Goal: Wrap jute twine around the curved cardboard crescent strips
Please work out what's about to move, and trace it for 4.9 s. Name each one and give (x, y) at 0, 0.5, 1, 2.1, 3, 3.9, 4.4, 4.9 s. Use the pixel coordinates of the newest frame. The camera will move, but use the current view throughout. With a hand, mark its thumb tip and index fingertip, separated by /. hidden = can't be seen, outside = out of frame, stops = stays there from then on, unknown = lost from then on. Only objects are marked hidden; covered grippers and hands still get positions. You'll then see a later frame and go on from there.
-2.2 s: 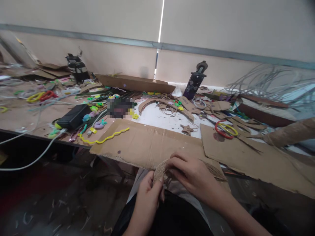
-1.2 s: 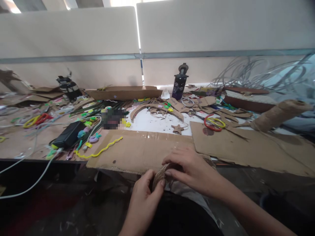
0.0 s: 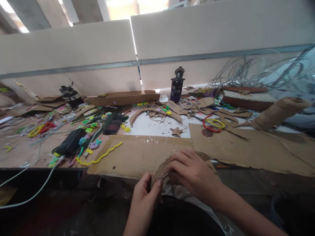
twine-covered cardboard crescent: (165, 165) (164, 169) (165, 172) (164, 169) (166, 171) (170, 173) stops
left hand: (163, 178)/(162, 183) (165, 179)/(164, 183) (166, 181)/(166, 184) (167, 173)/(165, 173) (165, 178)/(166, 182) (170, 178)/(169, 183) (173, 179)/(173, 181) (176, 181)/(176, 181)
right hand: (173, 169)/(172, 173) (171, 170)/(171, 170) (171, 174)/(167, 169) (175, 166)/(173, 169) (175, 171)/(172, 164) (182, 175)/(173, 167) stops

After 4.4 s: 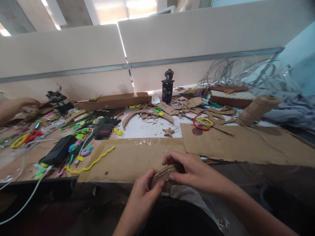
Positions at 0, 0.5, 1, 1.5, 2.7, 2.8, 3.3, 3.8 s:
right hand: (173, 176)/(164, 167) (173, 174)/(165, 167) (177, 171)/(173, 175) (175, 170)/(171, 173) (171, 176)/(166, 166) (171, 177)/(166, 169) (176, 178)/(167, 171) (178, 173)/(170, 164)

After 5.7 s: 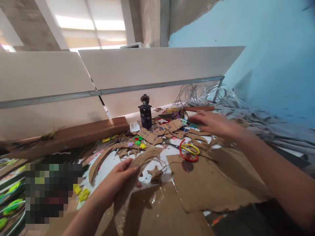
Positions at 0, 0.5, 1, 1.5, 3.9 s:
twine-covered cardboard crescent: (137, 165) (148, 165) (151, 168) (151, 168) (158, 167)
left hand: (143, 166)/(139, 165) (150, 168)/(149, 167) (151, 169)/(153, 172) (153, 170)/(153, 172) unknown

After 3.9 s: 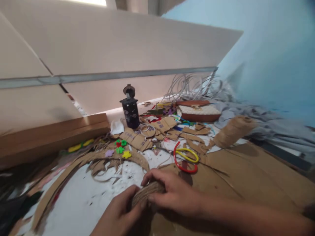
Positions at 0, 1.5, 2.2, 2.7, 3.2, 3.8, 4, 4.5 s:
twine-covered cardboard crescent: (146, 195) (141, 189) (140, 190) (140, 192) (141, 192) (145, 194) (146, 194) (135, 171)
right hand: (152, 203)/(142, 188) (150, 188)/(147, 173) (148, 196)/(143, 175) (146, 197)/(144, 179) (147, 194)/(147, 191) (152, 199)/(146, 180) (153, 201)/(148, 186) (152, 165)/(154, 160)

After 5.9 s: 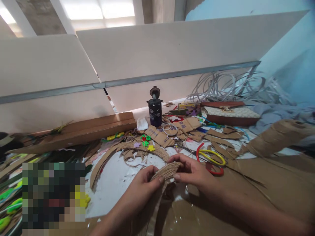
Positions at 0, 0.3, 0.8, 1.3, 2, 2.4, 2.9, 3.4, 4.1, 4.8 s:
twine-covered cardboard crescent: (164, 174) (167, 176) (158, 174) (149, 177) (143, 180) (148, 191) (150, 192) (151, 192) (154, 193) (153, 190)
scissors with red and yellow handles: (205, 156) (205, 156) (205, 156) (202, 156) (242, 163) (198, 192) (186, 185) (185, 185) (185, 185) (202, 162)
left hand: (167, 178)/(164, 180) (174, 181)/(172, 183) (166, 172)/(163, 174) (158, 170)/(153, 168) (154, 170)/(150, 164) (155, 169)/(153, 166) (157, 170)/(155, 168) (157, 170)/(156, 170) (161, 174)/(161, 174) (162, 175)/(163, 173)
right hand: (173, 177)/(169, 164) (172, 181)/(169, 169) (178, 161)/(175, 154) (214, 162)/(205, 158) (243, 173)/(224, 152) (199, 214)/(182, 181) (184, 195)/(174, 177) (186, 195)/(175, 179) (185, 192)/(173, 177) (201, 167)/(193, 156)

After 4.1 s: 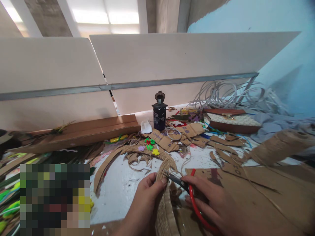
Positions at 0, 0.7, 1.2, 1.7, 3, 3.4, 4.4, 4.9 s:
twine-covered cardboard crescent: (164, 198) (163, 195) (168, 179) (170, 183) (149, 154) (151, 160) (137, 172) (137, 176)
scissors with red and yellow handles: (193, 191) (209, 167) (221, 168) stops
left hand: (171, 179)/(170, 178) (172, 179)/(171, 178) (174, 181)/(174, 167) (176, 185)/(174, 166) (140, 172)/(137, 177) (140, 179)/(142, 179) (144, 183)/(143, 180) (141, 185)/(145, 177)
right hand: (193, 198)/(180, 182) (209, 172)/(200, 161) (183, 180)/(173, 163) (173, 188)/(173, 180) (172, 193)/(172, 197) (173, 179)/(172, 179) (142, 173)/(145, 177) (144, 174)/(147, 179)

